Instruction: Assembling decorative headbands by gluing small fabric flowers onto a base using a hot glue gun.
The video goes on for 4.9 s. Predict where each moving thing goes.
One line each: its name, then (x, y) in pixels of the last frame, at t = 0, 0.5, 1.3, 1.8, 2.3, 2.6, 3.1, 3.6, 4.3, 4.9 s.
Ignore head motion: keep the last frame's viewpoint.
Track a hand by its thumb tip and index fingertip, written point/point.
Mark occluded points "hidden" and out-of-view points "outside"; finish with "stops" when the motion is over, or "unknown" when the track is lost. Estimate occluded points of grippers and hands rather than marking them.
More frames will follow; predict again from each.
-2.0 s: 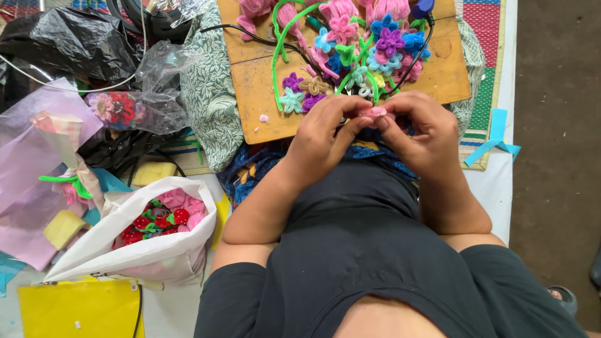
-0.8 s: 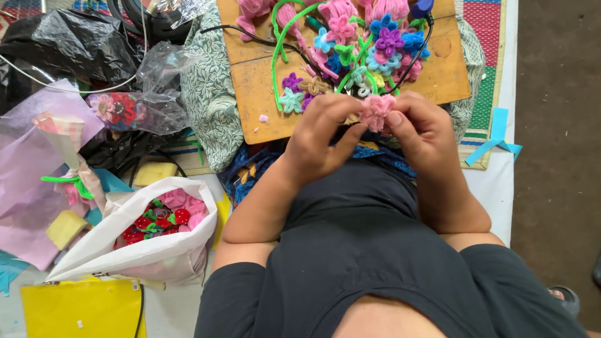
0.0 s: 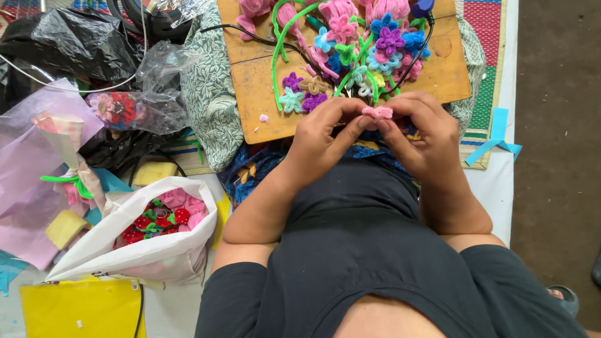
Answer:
light pink pipe-cleaner flower: (377, 113) (376, 111) (375, 118) (380, 109) (372, 113) (372, 113) (372, 118) (369, 109) (367, 105) (378, 112)
left hand: (371, 118)/(371, 111) (370, 115)/(371, 109) (373, 115)/(372, 113) (367, 112)/(376, 104) (370, 117)/(368, 109) (369, 115)/(368, 110) (375, 116)/(373, 113) (367, 112)/(367, 110) (363, 107)/(361, 105) (363, 112)/(366, 109)
right hand: (378, 122)/(382, 111) (377, 110)/(382, 108) (385, 109)/(381, 109) (394, 109)/(386, 120) (374, 118)/(380, 122) (385, 120)/(378, 104) (379, 108)/(379, 112) (367, 115)/(374, 113) (435, 79)/(419, 93) (413, 102)/(383, 127)

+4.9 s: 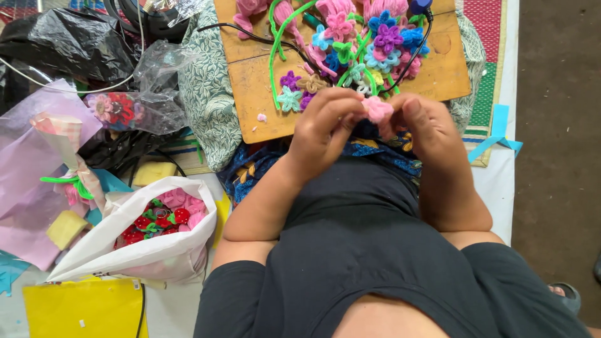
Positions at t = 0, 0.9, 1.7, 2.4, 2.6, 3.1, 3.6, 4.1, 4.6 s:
light pink pipe-cleaner flower: (377, 110) (371, 109) (372, 108) (387, 100) (379, 105) (373, 111) (372, 98) (371, 104) (369, 106)
left hand: (362, 110)/(365, 107) (372, 117)/(370, 109) (368, 115)/(367, 108) (300, 87)/(321, 96) (325, 92)/(333, 97) (353, 105)/(355, 91) (357, 107)/(361, 105) (361, 115)/(355, 82) (362, 113)/(356, 84)
right hand: (412, 99)/(382, 124) (376, 117)/(374, 118) (374, 108)/(375, 110) (392, 92)/(388, 94) (390, 99)/(389, 102) (383, 104)/(384, 107) (431, 81)/(400, 111) (380, 110)/(380, 129) (384, 105)/(376, 101)

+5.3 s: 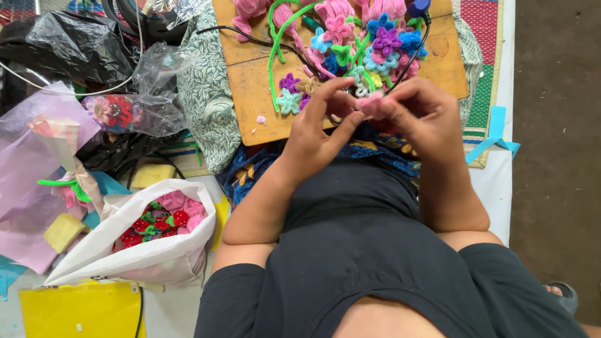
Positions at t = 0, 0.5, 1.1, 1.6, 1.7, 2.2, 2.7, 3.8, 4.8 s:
light pink pipe-cleaner flower: (371, 104) (393, 43) (388, 37) stops
green pipe-cleaner flower with stem: (343, 54) (343, 54) (343, 54) (343, 54) (343, 54) (343, 46) (358, 40) (362, 59) (336, 28)
yellow pipe-cleaner flower: (374, 81) (374, 81) (374, 81) hidden hidden hidden hidden (301, 71) (291, 58)
sky blue pipe-cleaner flower: (320, 41) (320, 41) (320, 41) (320, 41) (320, 41) (320, 41) (320, 41) (313, 69) (308, 70)
left hand: (361, 115)/(351, 81) (343, 109)/(337, 83) (316, 102)/(325, 90) (305, 89)/(301, 65) (303, 88)/(301, 66) (294, 89)/(290, 65) (300, 88)/(301, 70) (308, 81)/(304, 61) (279, 71)/(276, 49)
right hand: (379, 107)/(383, 107) (407, 34)/(406, 33) (437, 25)/(425, 40) (348, 95)/(352, 76) (339, 101)/(345, 94) (345, 63)/(343, 57) (369, 35)/(362, 29) (378, 55)/(372, 36) (346, 34)/(349, 5)

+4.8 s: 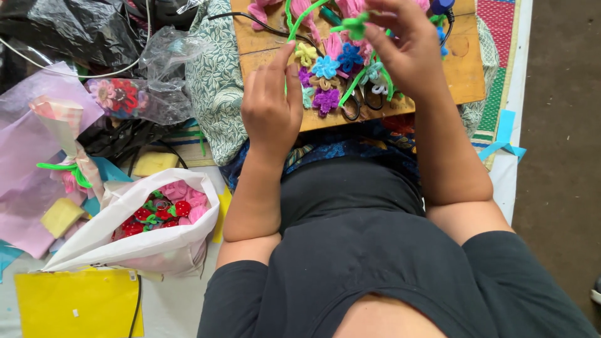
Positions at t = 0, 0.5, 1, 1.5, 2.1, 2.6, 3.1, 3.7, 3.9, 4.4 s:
light pink pipe-cleaner flower: (411, 38) (411, 38) (411, 38) (411, 38) (411, 38) (419, 28) (403, 48) (383, 80) (375, 86) (371, 91)
green pipe-cleaner flower with stem: (354, 25) (352, 58) stops
blue pipe-cleaner flower: (350, 57) (350, 57) (364, 40) (357, 97) (354, 104) (329, 68) stops
purple pipe-cleaner flower: hidden hidden hidden hidden hidden (407, 30) (386, 60) (374, 96) stops
left hand: (293, 67)/(292, 44) (302, 72)/(301, 49) (329, 78)/(324, 59) (357, 108)/(354, 99) (354, 108)/(351, 98) (325, 83)/(324, 65) (352, 83)/(340, 55) (365, 107)/(363, 93) (371, 106)/(366, 95) (370, 106)/(367, 82)
right hand: (363, 32)/(368, 2) (357, 70)/(351, 45) (369, 44)/(370, 40) (362, 102)/(366, 104) (377, 94)/(378, 94) (410, 37)/(420, 21) (400, 58)/(402, 43) (385, 84)/(384, 77) (384, 87)/(380, 76) (373, 110)/(375, 85)

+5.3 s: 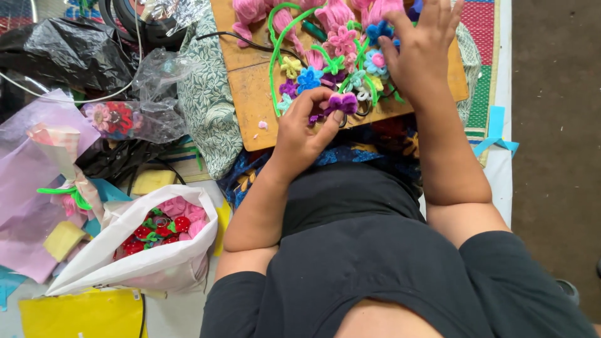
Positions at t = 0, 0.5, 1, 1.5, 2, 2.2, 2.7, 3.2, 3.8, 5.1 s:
light pink pipe-cleaner flower: (336, 98) (331, 89) (339, 91) (343, 98) (347, 93) (346, 91) (345, 85) (338, 89) (344, 94) (330, 80)
purple pipe-cleaner flower: (344, 103) (340, 92) (349, 92) (351, 96) (338, 97) (337, 94) (337, 88) (350, 87) (350, 92) (335, 77)
blue pipe-cleaner flower: (379, 33) (382, 57) (354, 108) (353, 109) (343, 104) (343, 101) (342, 95) (352, 101) (349, 104) (336, 90)
blue pipe-cleaner flower: (407, 44) (407, 44) (407, 44) (407, 44) (408, 49) (413, 35) (369, 101) (358, 109) (351, 110) (338, 95)
blue pipe-cleaner flower: hidden hidden (415, 55) (415, 55) (415, 55) (415, 55) (415, 55) (415, 55) (415, 55) (376, 85)
left hand: (340, 117)/(333, 97) (336, 108)/(331, 86) (344, 107)/(338, 87) (357, 129)/(343, 92) (345, 117)/(335, 95) (344, 113)/(334, 91) (344, 105)/(330, 87) (342, 108)/(336, 82) (351, 118)/(338, 87) (339, 107)/(324, 76)
right hand: (381, 36)/(387, 16) (388, 66)/(395, 59) (363, 113)/(368, 97) (359, 109)/(365, 95) (402, 56)/(410, 37) (414, 39)/(420, 33) (378, 95)/(374, 91) (366, 114)/(368, 99) (371, 117)/(377, 87) (396, 82)/(391, 73)

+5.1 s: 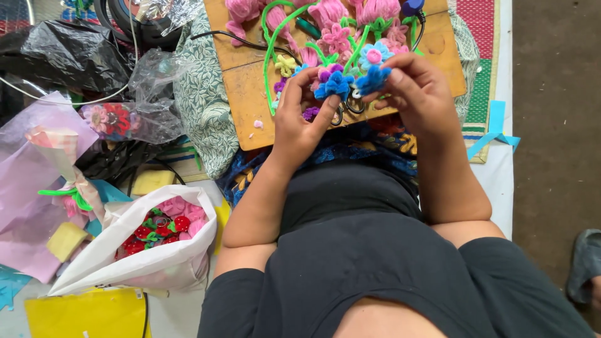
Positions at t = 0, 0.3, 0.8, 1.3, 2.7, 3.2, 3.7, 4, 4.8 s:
light pink pipe-cleaner flower: (325, 74) (329, 76) (335, 81) (340, 85) (437, 54) (435, 55) (440, 53) (449, 48) (440, 55)
purple pipe-cleaner flower: (332, 71) (335, 72) (346, 73) (351, 76) (444, 63) (441, 63) (446, 63) (454, 57) (448, 62)
blue pipe-cleaner flower: (332, 84) (338, 86) (355, 85) (358, 90) (435, 71) (430, 71) (434, 71) (443, 65) (444, 70)
blue pipe-cleaner flower: (334, 89) (340, 91) (357, 90) (363, 94) (434, 72) (432, 71) (437, 70) (446, 65) (449, 70)
blue pipe-cleaner flower: (373, 79) (362, 101) (361, 92) (367, 96) (432, 72) (431, 71) (438, 70) (447, 65) (452, 69)
pink pipe-cleaner flower: (405, 59) (405, 59) (405, 59) (405, 59) (405, 59) (405, 59) (405, 59) (416, 53) (429, 80)
left hand: (336, 102)/(320, 71) (343, 100)/(322, 69) (344, 107)/(333, 70) (341, 104)/(339, 78) (380, 66)/(389, 42) (372, 46)/(366, 40) (389, 37)/(389, 29) (409, 44)/(419, 31) (419, 76)/(421, 62)
right hand: (395, 75)/(389, 66) (366, 110)/(367, 91) (373, 95)/(370, 79) (369, 104)/(378, 68) (427, 86)/(443, 52) (418, 83)/(436, 55) (428, 86)/(446, 52) (430, 80)/(460, 46) (420, 85)/(448, 52)

